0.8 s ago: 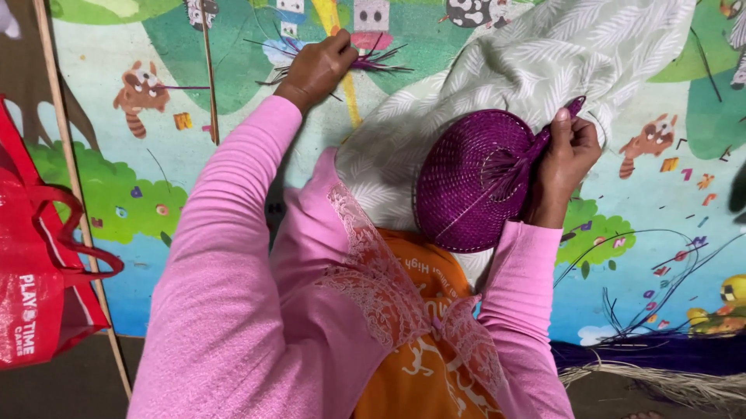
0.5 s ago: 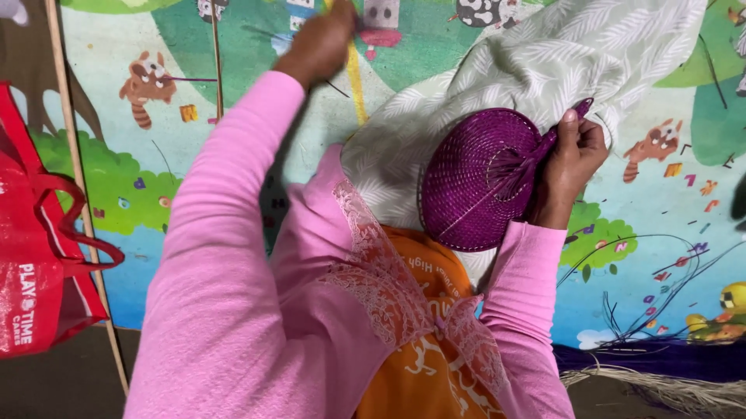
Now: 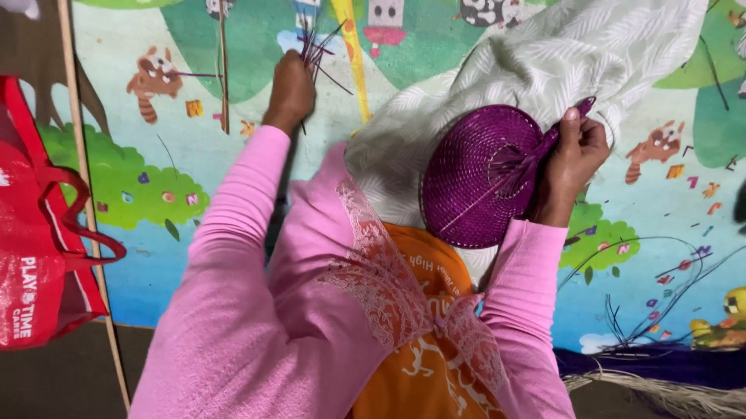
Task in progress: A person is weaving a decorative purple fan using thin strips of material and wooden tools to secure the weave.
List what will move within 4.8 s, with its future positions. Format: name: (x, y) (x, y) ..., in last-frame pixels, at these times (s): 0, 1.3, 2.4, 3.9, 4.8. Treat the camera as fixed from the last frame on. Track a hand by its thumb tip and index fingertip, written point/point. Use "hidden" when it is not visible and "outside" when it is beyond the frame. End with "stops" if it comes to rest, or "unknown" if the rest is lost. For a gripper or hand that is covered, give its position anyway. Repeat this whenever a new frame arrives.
bunch of purple strip offcuts: (312, 56) (324, 17) (318, 25) (316, 100) (287, 93)
left hand: (307, 64)/(305, 66) (329, 28)/(327, 26) (316, 37)/(321, 41) (300, 99)/(309, 111) (289, 107)/(285, 105)

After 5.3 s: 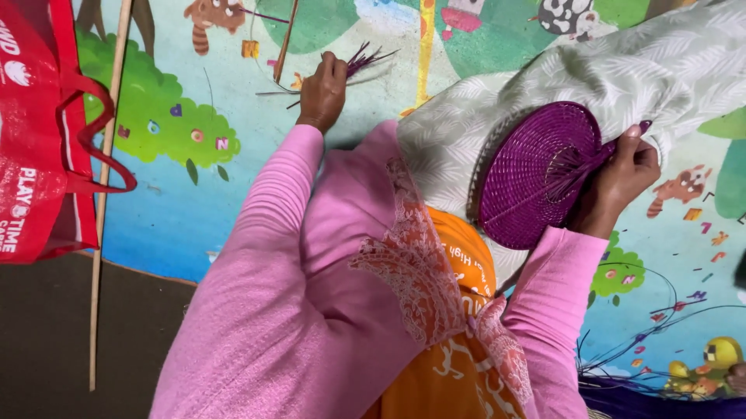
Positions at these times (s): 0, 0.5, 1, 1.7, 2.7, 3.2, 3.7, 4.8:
purple woven fan: (545, 172) (544, 172) (547, 171) (554, 173) (568, 162) (579, 162) stops
bunch of purple strip offcuts: (356, 64) (276, 9) (293, 15) (105, 86) hidden hidden hidden hidden
red tote bag: (37, 137) (37, 137) (37, 137) (37, 137) hidden hidden (325, 42) (396, 53)
short wooden stick: (287, 37) (287, 37) (195, 40) (68, 44) hidden hidden hidden hidden
left hand: (332, 73)/(341, 69) (270, 20)/(275, 22) (279, 34)/(281, 26) (105, 100)/(94, 94) unknown
right hand: (638, 128)/(622, 154) (636, 127)/(621, 150) (637, 126)/(623, 151) (644, 129)/(631, 157) (683, 115)/(739, 135) (361, 117)/(428, 34) (443, 26)/(448, 6) (509, 23)/(518, 20)

